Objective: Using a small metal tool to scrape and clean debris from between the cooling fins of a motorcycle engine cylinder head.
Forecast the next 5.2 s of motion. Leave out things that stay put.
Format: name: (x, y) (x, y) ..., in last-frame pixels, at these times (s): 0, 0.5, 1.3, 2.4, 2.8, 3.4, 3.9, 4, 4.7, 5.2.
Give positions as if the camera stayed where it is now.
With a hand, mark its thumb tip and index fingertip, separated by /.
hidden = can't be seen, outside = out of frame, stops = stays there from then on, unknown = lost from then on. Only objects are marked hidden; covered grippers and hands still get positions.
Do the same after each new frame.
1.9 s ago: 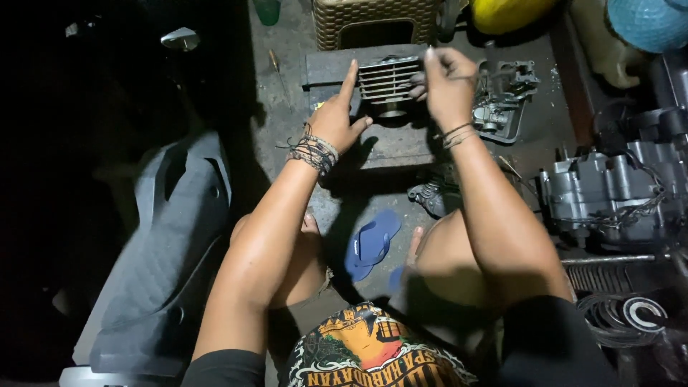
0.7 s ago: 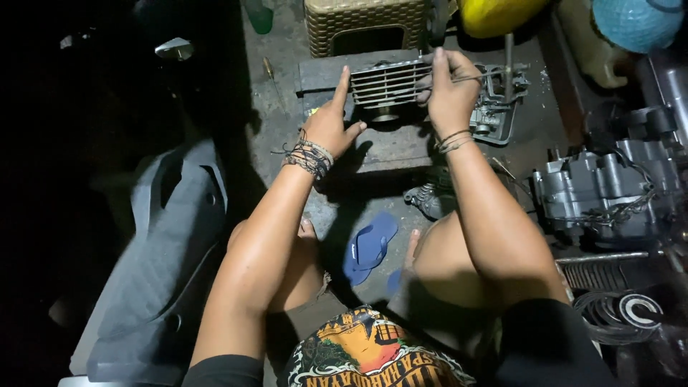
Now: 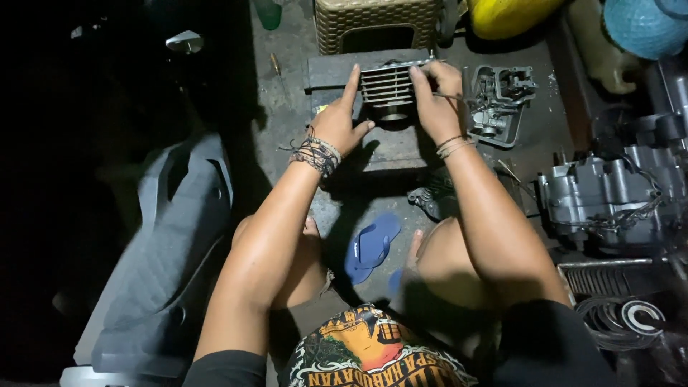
metal T-handle tool: (451, 98) (471, 82) (460, 91) (453, 94) (473, 81) (457, 94) (463, 88) (454, 101) (450, 101) (420, 109)
right hand: (414, 72)/(417, 78) (434, 57)/(428, 69) (415, 73)/(415, 73) (420, 67)/(415, 68) (432, 60)/(426, 57) (417, 68)/(412, 70) (428, 64)/(421, 70) (415, 77)/(413, 84) (415, 77)/(409, 76) (390, 84)/(385, 73)

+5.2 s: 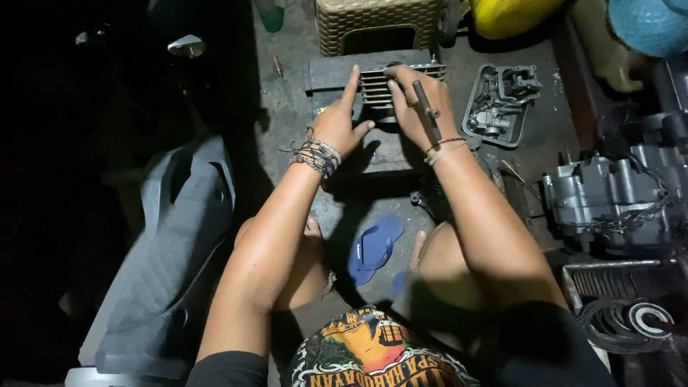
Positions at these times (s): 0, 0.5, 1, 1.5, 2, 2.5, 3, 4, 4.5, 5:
metal T-handle tool: (425, 110) (440, 98) (442, 119) (437, 117) (439, 115) stops
right hand: (395, 84)/(389, 74) (405, 78)/(399, 72) (398, 99)/(382, 94) stops

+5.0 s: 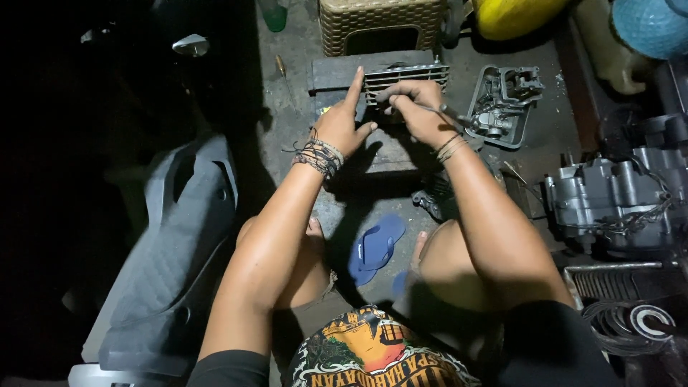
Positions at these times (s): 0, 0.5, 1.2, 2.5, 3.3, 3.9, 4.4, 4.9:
metal T-handle tool: (439, 111) (440, 115) (438, 115) (446, 100) (484, 128) (492, 121) (503, 116) (498, 119)
left hand: (370, 126)/(360, 68) (371, 126)/(361, 69) (371, 127)/(361, 69) (369, 125)/(362, 66) (376, 113)/(379, 76) stops
right hand: (396, 99)/(381, 97) (397, 104)/(383, 105) (396, 99)/(382, 100) (400, 83)/(384, 77) (439, 113)/(428, 107) (454, 105)/(450, 102) (461, 103)/(452, 97) (454, 102)/(446, 94)

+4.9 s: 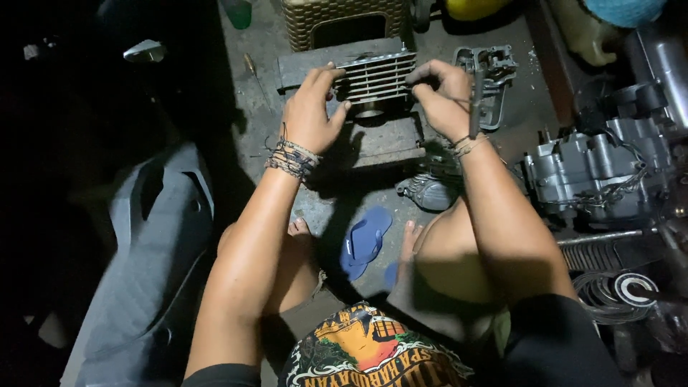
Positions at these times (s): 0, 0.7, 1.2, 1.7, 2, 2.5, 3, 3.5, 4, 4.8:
metal T-handle tool: (464, 102) (462, 101) (464, 105) (442, 111) (437, 116) (436, 116) (447, 109) (453, 103) (444, 111) (441, 109)
left hand: (341, 106)/(340, 72) (347, 110)/(344, 69) (348, 112)/(345, 76) (352, 114)/(348, 83) (351, 116)/(347, 87) (353, 119)/(348, 88) stops
right hand: (419, 88)/(411, 80) (421, 82)/(412, 67) (420, 85)/(411, 71) (415, 89)/(403, 74) (409, 91)/(401, 76) (412, 91)/(404, 75) (414, 90)/(404, 74) (417, 84)/(407, 71) (409, 89)/(400, 75) (412, 88)/(401, 70)

